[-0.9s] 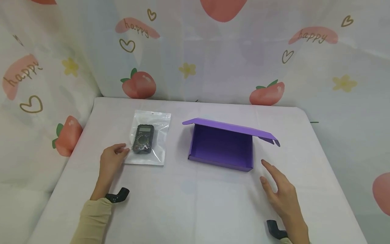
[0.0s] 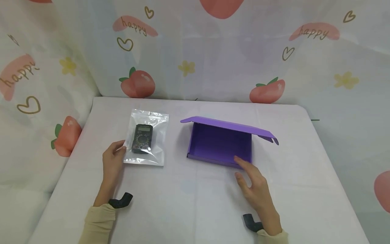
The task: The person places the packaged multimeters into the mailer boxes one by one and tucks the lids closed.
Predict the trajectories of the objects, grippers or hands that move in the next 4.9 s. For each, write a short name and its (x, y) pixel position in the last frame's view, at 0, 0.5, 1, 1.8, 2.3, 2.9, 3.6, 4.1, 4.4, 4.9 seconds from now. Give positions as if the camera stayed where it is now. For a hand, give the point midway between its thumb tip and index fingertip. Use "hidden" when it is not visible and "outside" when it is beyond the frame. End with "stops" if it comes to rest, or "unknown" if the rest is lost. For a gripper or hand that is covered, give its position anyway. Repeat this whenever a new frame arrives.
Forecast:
black multimeter in a clear plastic pouch: (146, 138) (146, 140) (149, 148) (157, 159) (177, 165) (205, 154) (218, 147) (220, 143) stops
left hand: (132, 144) (132, 143) (135, 147) (140, 151) (162, 150) (183, 138) (199, 134) (203, 129) (205, 131) (209, 135)
right hand: (242, 167) (228, 165) (216, 161) (206, 149) (214, 149) (242, 149) (255, 147) (256, 145) stops

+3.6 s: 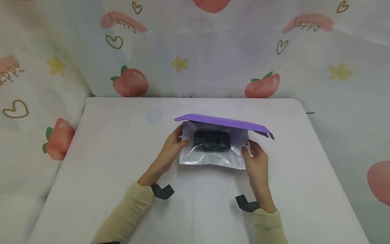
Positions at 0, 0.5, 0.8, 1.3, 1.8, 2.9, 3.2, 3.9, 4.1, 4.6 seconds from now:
left hand: (194, 132) (198, 127) (200, 129) (204, 133) (204, 138) (199, 138) (198, 138) (194, 139) stops

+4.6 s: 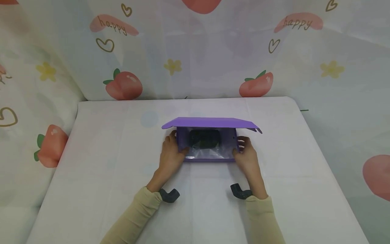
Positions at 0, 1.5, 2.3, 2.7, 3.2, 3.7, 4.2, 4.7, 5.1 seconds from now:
left hand: (189, 139) (189, 137) (188, 137) (180, 131) (173, 119) (177, 114) (184, 113) (186, 117) (185, 126)
right hand: (243, 143) (242, 140) (242, 139) (246, 138) (257, 131) (255, 126) (251, 124) (250, 127) (249, 134)

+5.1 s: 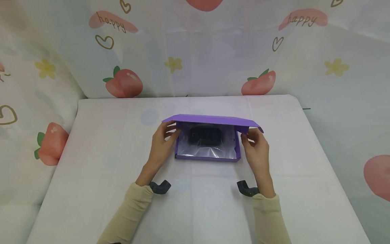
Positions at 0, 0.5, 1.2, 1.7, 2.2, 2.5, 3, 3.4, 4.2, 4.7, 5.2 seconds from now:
purple cardboard mailer box: (207, 138) (208, 137) (208, 138) (208, 138) (208, 138) (208, 138) (207, 139) (202, 141) stops
left hand: (186, 125) (178, 128) (184, 128) (184, 134) (183, 131) (183, 130) (184, 135) (180, 137) stops
right hand: (250, 133) (257, 137) (257, 132) (253, 138) (253, 137) (251, 136) (248, 140) (242, 140) (238, 141) stops

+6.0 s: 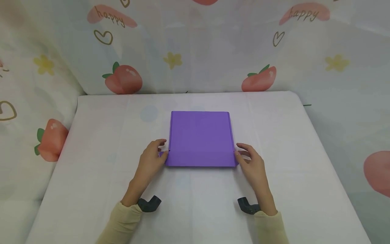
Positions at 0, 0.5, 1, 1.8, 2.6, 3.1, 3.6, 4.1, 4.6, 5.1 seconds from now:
left hand: (174, 146) (173, 157) (177, 155) (177, 156) (178, 157) (178, 157) (178, 157) (179, 150) (183, 155) (183, 155)
right hand: (243, 149) (243, 157) (238, 156) (239, 155) (239, 156) (240, 155) (239, 155) (240, 157) (237, 156) (235, 157)

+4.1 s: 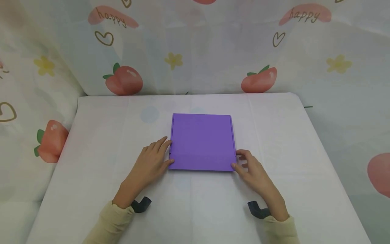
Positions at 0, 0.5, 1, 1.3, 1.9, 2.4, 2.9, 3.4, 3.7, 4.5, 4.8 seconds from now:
left hand: (179, 152) (184, 156) (184, 156) (185, 156) (185, 156) (185, 156) (185, 155) (186, 154) (189, 153) (205, 153) (205, 152)
right hand: (241, 158) (238, 158) (236, 158) (236, 158) (236, 157) (236, 157) (236, 157) (236, 157) (235, 156) (225, 153) (225, 153)

